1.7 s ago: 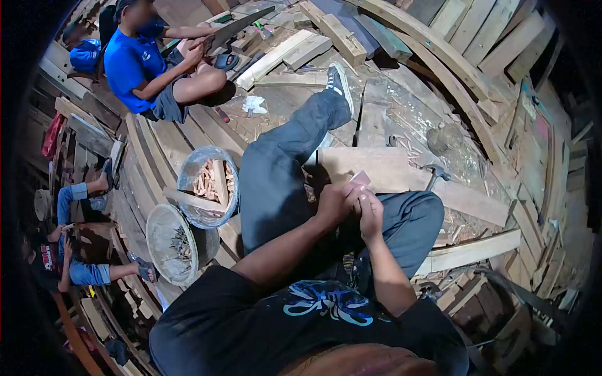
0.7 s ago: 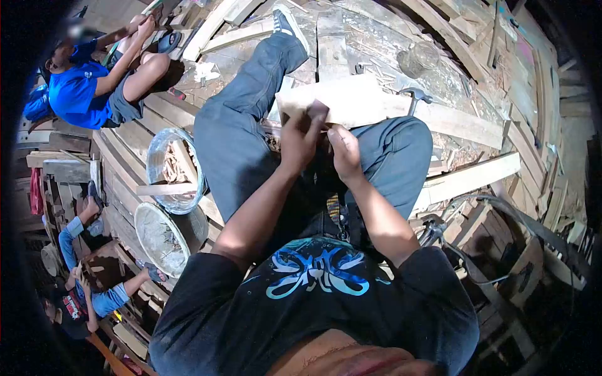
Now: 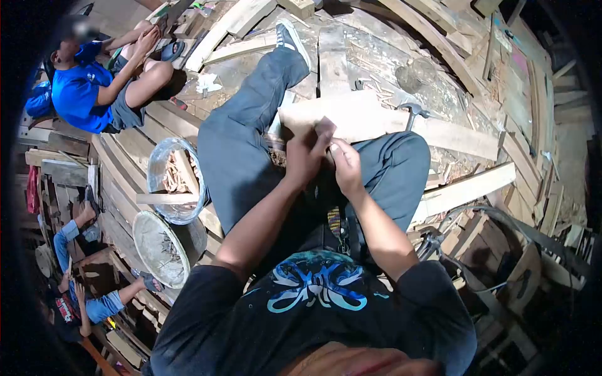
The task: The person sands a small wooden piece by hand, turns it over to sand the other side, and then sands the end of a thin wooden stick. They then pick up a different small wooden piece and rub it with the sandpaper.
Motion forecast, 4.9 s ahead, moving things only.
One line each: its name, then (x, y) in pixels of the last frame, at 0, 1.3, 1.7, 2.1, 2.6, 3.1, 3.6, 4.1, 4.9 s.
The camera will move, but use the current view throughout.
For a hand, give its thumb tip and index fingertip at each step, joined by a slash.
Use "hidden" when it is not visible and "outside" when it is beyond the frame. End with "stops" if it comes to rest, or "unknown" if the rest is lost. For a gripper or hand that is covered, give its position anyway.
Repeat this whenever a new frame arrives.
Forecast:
right hand: (333, 146)/(323, 141) (335, 147)/(324, 142) (329, 149)/(321, 142) (331, 148)/(322, 142) (331, 146)/(322, 142) (333, 144)/(323, 142) (332, 147)/(326, 156) (336, 143)/(325, 141) (332, 148)/(323, 140)

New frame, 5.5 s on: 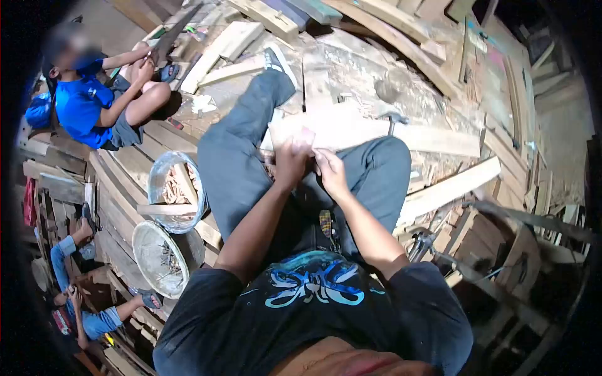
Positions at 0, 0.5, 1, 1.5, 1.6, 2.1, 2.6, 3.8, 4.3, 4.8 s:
folded reddish-brown sandpaper: (305, 138) (303, 137) (302, 138) (302, 137) (302, 137) (301, 137) (309, 141) (305, 134) (302, 131) (282, 127)
left hand: (309, 144)/(303, 147) (308, 139)/(307, 145) (307, 141)/(305, 144) (307, 139)/(301, 143) (306, 139)/(301, 145) (306, 140)/(303, 144) (312, 143)/(307, 147) (309, 141)/(302, 145) (308, 139)/(303, 142) (290, 129)/(291, 135)

